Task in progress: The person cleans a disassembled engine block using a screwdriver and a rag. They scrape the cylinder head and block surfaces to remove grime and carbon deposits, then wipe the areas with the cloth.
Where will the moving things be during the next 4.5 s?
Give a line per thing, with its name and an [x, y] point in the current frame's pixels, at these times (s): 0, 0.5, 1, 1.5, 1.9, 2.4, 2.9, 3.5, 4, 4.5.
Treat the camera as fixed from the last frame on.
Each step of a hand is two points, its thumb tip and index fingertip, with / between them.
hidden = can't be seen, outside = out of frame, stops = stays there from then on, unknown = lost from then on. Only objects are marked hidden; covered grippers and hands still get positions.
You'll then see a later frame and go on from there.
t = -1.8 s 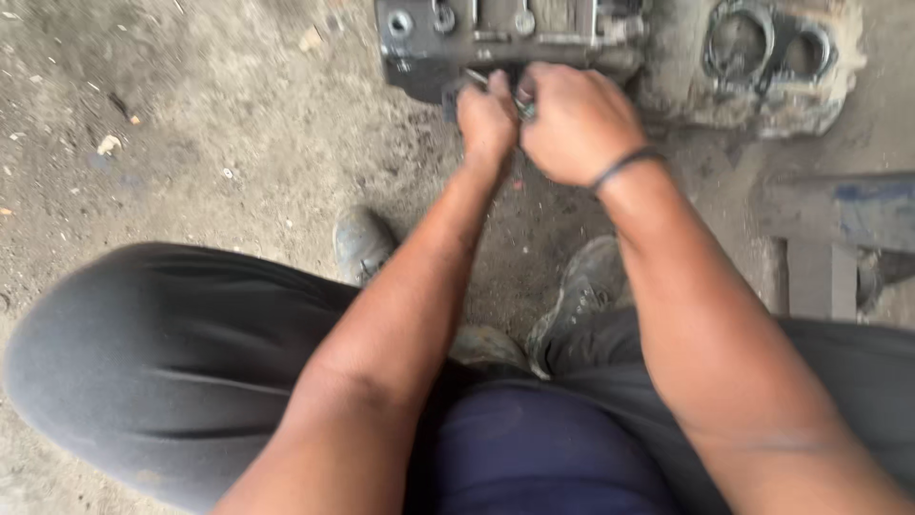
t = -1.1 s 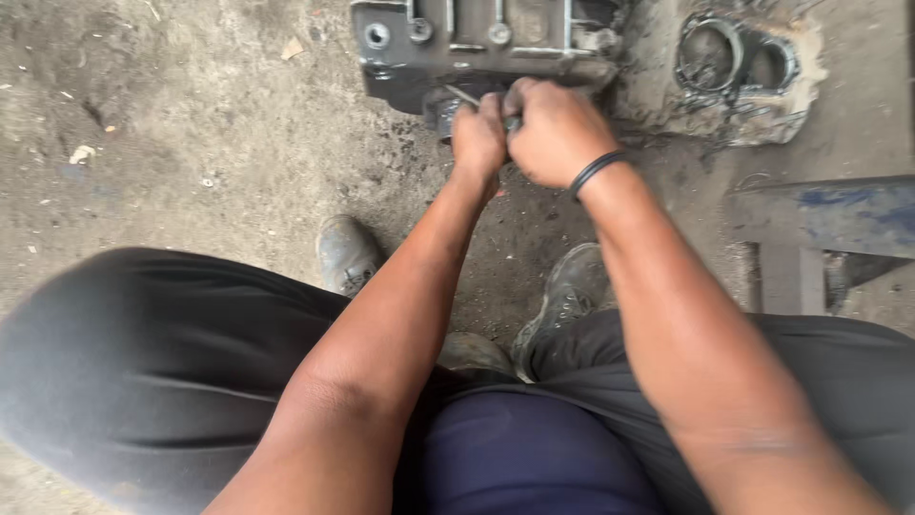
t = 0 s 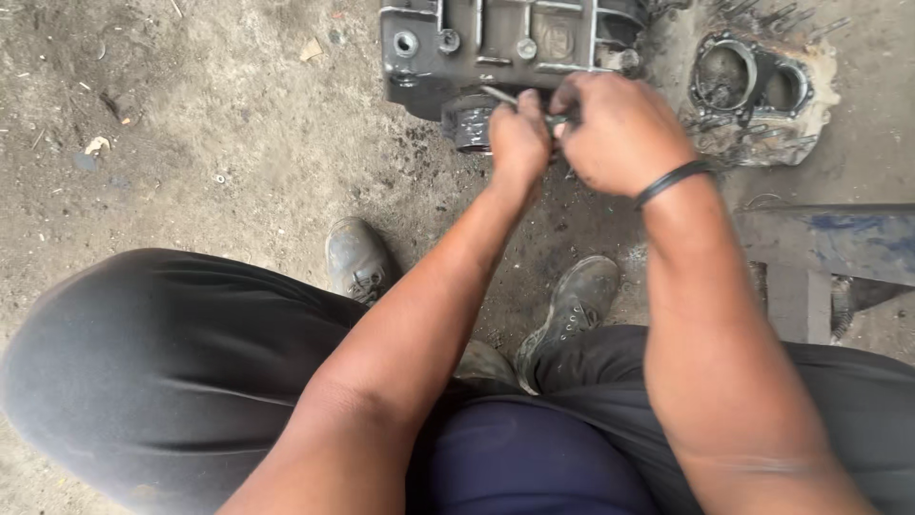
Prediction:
flathead screwdriver with dark green handle: [550, 119] [521, 126] [587, 120] [562, 123] [567, 153] [561, 140] [592, 165] [582, 167] [585, 148] [509, 195]
left hand: [519, 85]/[524, 107] [509, 95]/[519, 123] [578, 91]/[580, 124] [542, 93]/[549, 124] [539, 121]/[545, 149] [540, 99]/[543, 119] [558, 143]/[554, 174] [519, 146]/[521, 172] [558, 125]/[563, 148] [513, 168]/[501, 176]
right hand: [553, 124]/[546, 104] [537, 129]/[537, 121] [611, 132]/[613, 110] [582, 145]/[575, 116] [581, 172]/[573, 139] [576, 162]/[573, 123] [599, 168]/[598, 147] [602, 170]/[599, 154] [602, 157]/[599, 147] [516, 218]/[510, 230]

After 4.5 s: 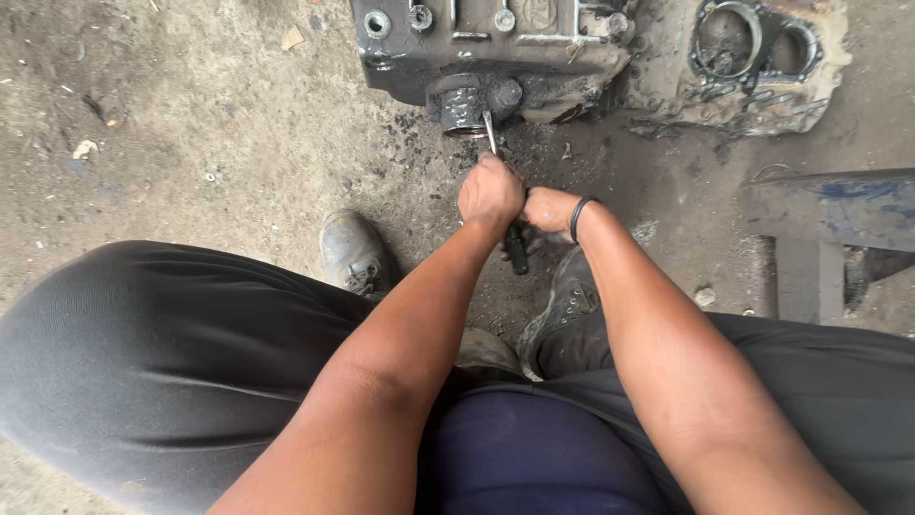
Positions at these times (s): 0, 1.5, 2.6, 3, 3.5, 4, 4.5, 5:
flathead screwdriver with dark green handle: [503, 189] [505, 198] [499, 198] [502, 202] [459, 209] [488, 197] [485, 200] [476, 199]
left hand: [507, 161]/[495, 169] [511, 167]/[493, 167] [505, 168]/[488, 155] [498, 162]/[490, 162] [457, 167]/[446, 168] [495, 163]/[483, 162] [484, 151]/[478, 161] [481, 157]/[474, 158]
right hand: [512, 212]/[506, 225] [493, 220]/[498, 232] [478, 222]/[483, 230] [480, 223]/[486, 229] [446, 220]/[444, 231] [463, 215]/[465, 223] [459, 215]/[463, 223] [454, 210]/[458, 224]

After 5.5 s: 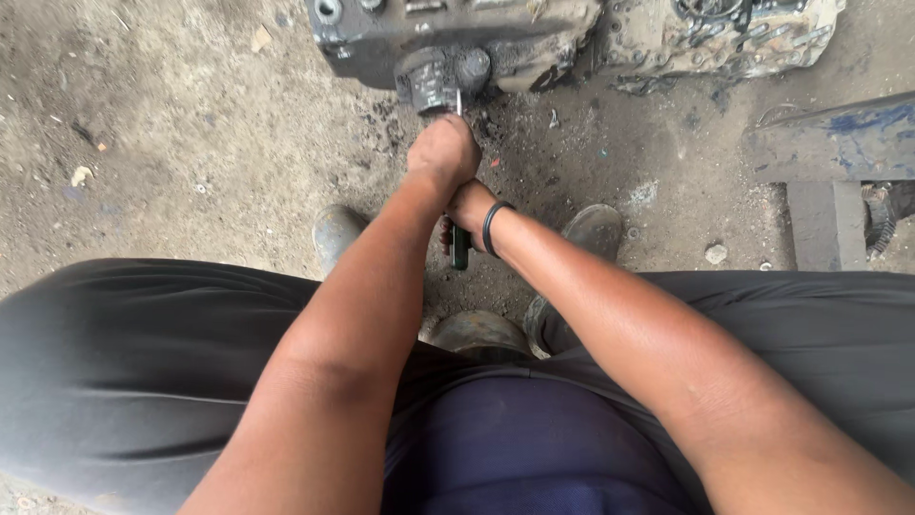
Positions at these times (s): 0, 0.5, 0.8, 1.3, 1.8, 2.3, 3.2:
flathead screwdriver with dark green handle: [459, 177] [439, 186] [444, 182] [437, 193] [477, 166] [487, 161] [501, 127]
left hand: [464, 140]/[455, 135] [435, 142]/[429, 149] [437, 132]/[434, 140] [430, 161]/[420, 163] [388, 91]/[385, 119] [483, 125]/[474, 140] [490, 114]/[477, 141]
right hand: [438, 191]/[438, 204] [430, 205]/[429, 222] [431, 206]/[432, 217] [423, 212]/[424, 224] [468, 178]/[480, 189] [485, 170]/[478, 185] [496, 133]/[507, 150]

